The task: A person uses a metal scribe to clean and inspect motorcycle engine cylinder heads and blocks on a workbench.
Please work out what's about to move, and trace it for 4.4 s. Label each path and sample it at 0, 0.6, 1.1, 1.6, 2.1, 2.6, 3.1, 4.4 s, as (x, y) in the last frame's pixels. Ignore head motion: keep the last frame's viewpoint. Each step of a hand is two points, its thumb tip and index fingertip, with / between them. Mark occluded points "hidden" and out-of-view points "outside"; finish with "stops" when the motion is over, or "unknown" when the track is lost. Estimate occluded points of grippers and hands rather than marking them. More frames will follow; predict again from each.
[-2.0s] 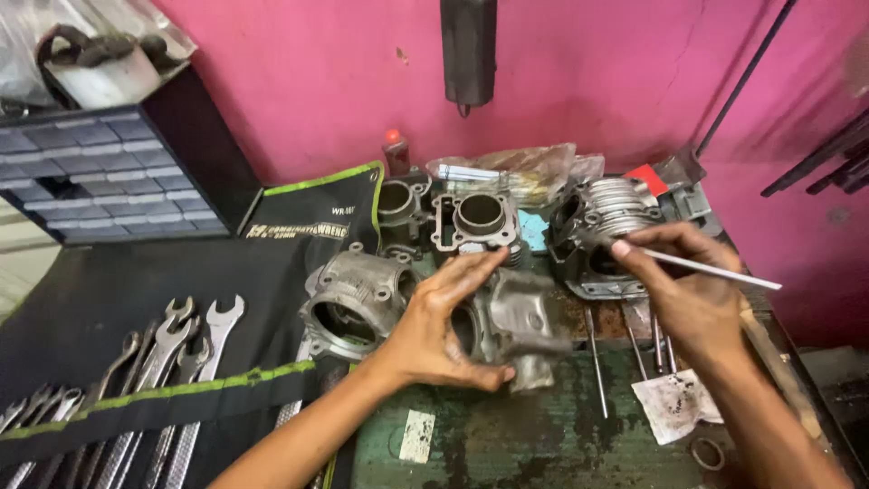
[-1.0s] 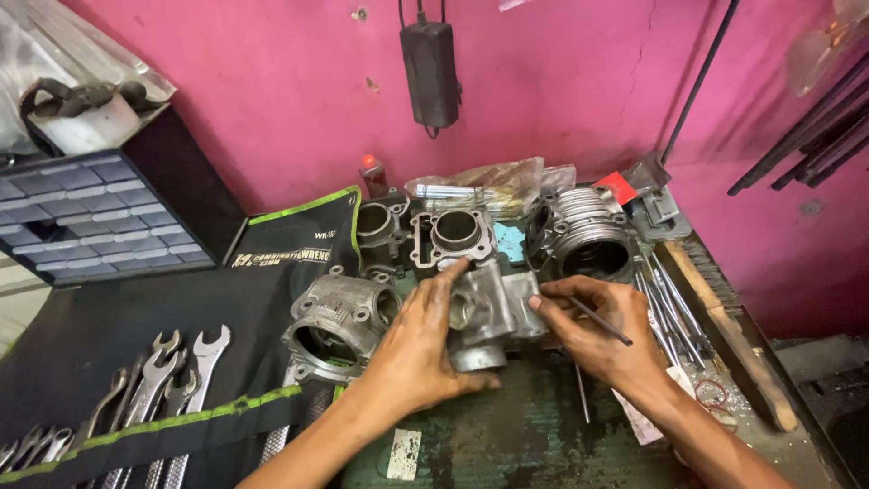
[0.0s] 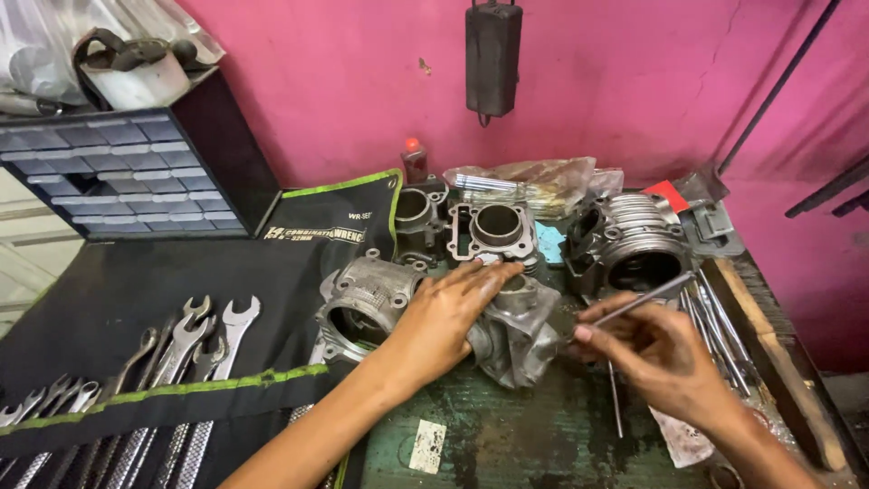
long thin metal scribe: (630, 306) (643, 307) (642, 304) (647, 332) (647, 363) (642, 351) (641, 336) (635, 328)
right hand: (583, 342)/(577, 327) (590, 324)/(586, 308) (597, 327)/(595, 313) (595, 352)/(602, 348) (585, 379)/(600, 375) (587, 368)/(605, 361) (591, 359)/(612, 346) (579, 356)/(588, 345)

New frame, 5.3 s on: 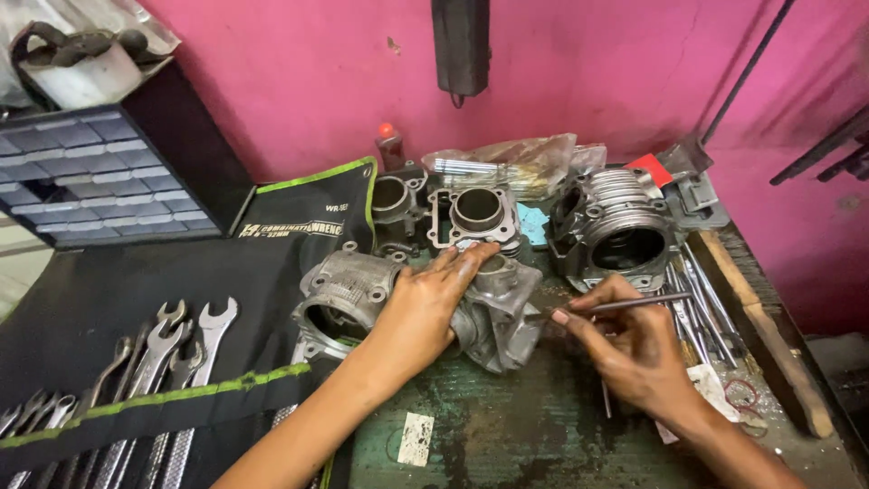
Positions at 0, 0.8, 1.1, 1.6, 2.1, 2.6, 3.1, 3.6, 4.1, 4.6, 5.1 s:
grey aluminium cylinder head: (498, 314) (497, 315) (497, 316) (499, 314) (498, 314) (498, 313) (500, 312) (499, 301) (492, 287) (505, 285) (505, 294)
long thin metal scribe: (614, 306) (588, 311) (601, 311) (610, 296) (611, 303) (635, 297) (667, 285) (665, 291) (652, 273) (624, 280) (641, 279)
left hand: (428, 319)/(492, 245) (431, 319)/(492, 247) (430, 319)/(492, 245) (427, 319)/(493, 246) (427, 319)/(492, 247) (427, 320)/(491, 246) (431, 317)/(490, 239) (437, 318)/(478, 225) (432, 304)/(458, 224) (460, 315)/(487, 215) (497, 359)/(481, 241)
right hand: (564, 324)/(574, 313) (537, 346)/(549, 331) (551, 332)/(561, 323) (562, 317)/(576, 309) (573, 313)/(573, 312) (580, 317)/(591, 314) (611, 294)/(629, 286) (604, 303)/(621, 294) (607, 274)/(620, 267) (578, 281)/(592, 270) (582, 282)/(589, 262)

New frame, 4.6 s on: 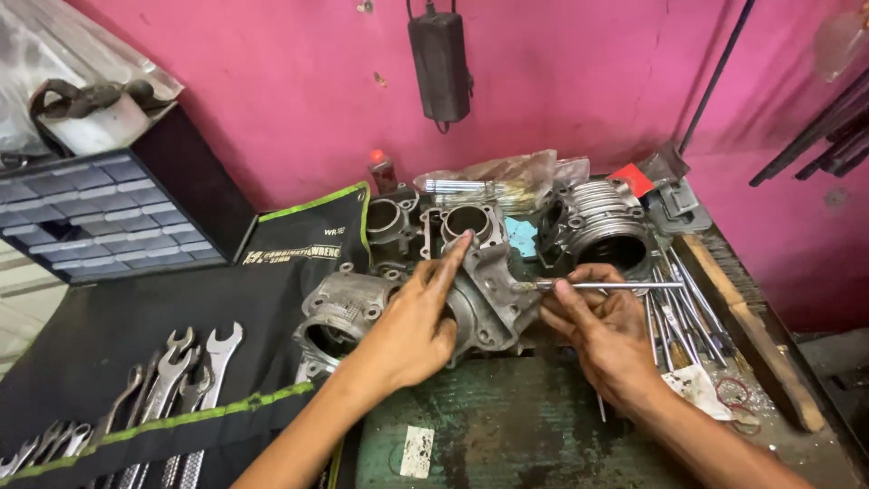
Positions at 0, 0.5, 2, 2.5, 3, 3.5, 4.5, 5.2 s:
long thin metal scribe: (603, 285) (616, 284) (625, 238) (627, 244) (625, 251) (620, 252) (623, 286) (630, 274)
left hand: (448, 327)/(468, 231) (485, 367)/(464, 256) (499, 359)/(444, 255) (490, 358)/(448, 241) (488, 364)/(479, 273) (487, 363)/(478, 274) (495, 366)/(478, 267) (487, 362)/(476, 272)
right hand: (560, 289)/(574, 278) (562, 289)/(568, 270) (559, 258)/(571, 242) (568, 261)/(584, 244) (561, 271)/(573, 260) (554, 279)/(562, 263) (552, 304)/(561, 298) (568, 282)/(576, 278)

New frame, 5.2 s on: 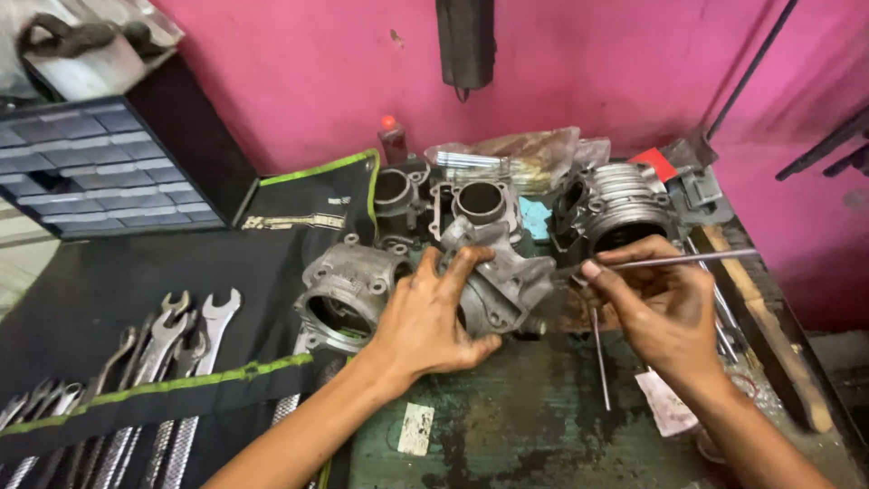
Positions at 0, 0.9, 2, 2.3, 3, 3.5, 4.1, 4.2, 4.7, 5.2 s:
long thin metal scribe: (657, 262) (680, 274) (684, 259) (681, 263) (650, 265) (662, 271) (657, 265) (673, 256) (656, 256) (662, 257)
left hand: (496, 344)/(491, 250) (495, 352)/(483, 261) (499, 348)/(482, 254) (493, 354)/(478, 260) (493, 357)/(477, 264) (498, 346)/(478, 254) (501, 337)/(477, 249) (496, 342)/(474, 253) (503, 340)/(480, 247) (500, 346)/(482, 251)
right hand: (590, 266)/(597, 263) (593, 275)/(609, 262) (602, 264)/(615, 255) (595, 276)/(609, 263) (590, 285)/(595, 274) (586, 283)/(602, 270) (591, 277)/(609, 269) (605, 261)/(622, 257) (596, 269)/(611, 256) (592, 273)/(607, 266)

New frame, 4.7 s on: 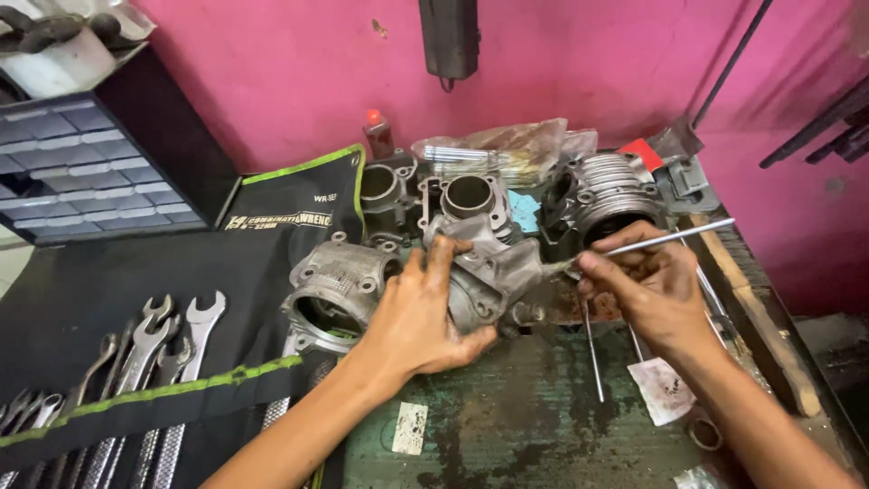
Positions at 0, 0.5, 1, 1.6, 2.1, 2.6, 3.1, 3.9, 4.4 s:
long thin metal scribe: (641, 244) (646, 246) (660, 257) (654, 258) (647, 265) (636, 273) (619, 270) (612, 262) (602, 243)
left hand: (491, 334)/(464, 241) (488, 340)/(467, 245) (484, 346)/(465, 252) (491, 332)/(468, 249) (505, 307)/(488, 238) (494, 294)/(444, 243) (496, 331)/(445, 255) (507, 324)/(445, 242) (513, 325)/(450, 244)
right hand: (581, 260)/(597, 246) (578, 264)/(592, 256) (582, 253)/(599, 244) (581, 257)/(593, 247) (564, 260)/(575, 253) (567, 275)/(572, 254) (544, 278)/(554, 269) (548, 270)/(559, 262) (546, 258)/(564, 251)

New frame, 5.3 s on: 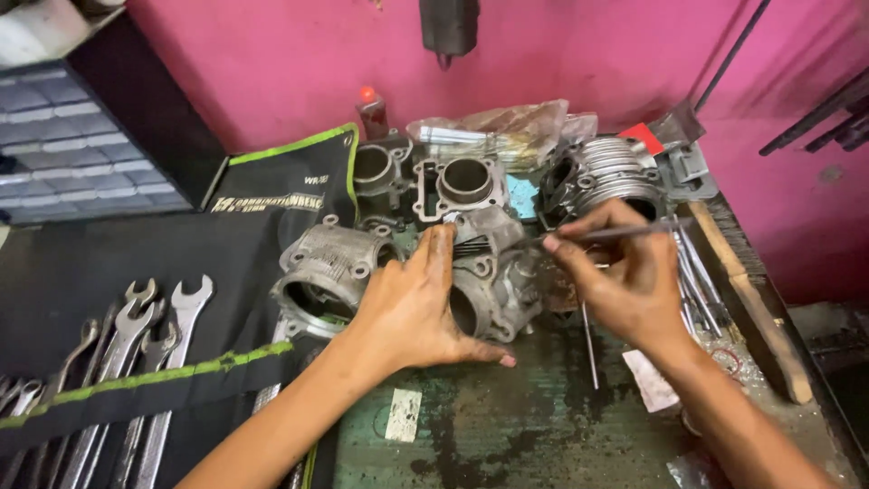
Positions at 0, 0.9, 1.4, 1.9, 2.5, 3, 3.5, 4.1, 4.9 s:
long thin metal scribe: (608, 234) (609, 233) (619, 233) (598, 281) (581, 285) (592, 290) (588, 286) (616, 290) (609, 271)
right hand: (549, 244)/(563, 238) (539, 255)/(559, 245) (545, 252)/(560, 245) (541, 292)/(546, 281) (538, 284)/(531, 280) (555, 307)/(546, 304) (540, 274)/(537, 275) (546, 307)/(564, 302) (537, 291)/(560, 283)

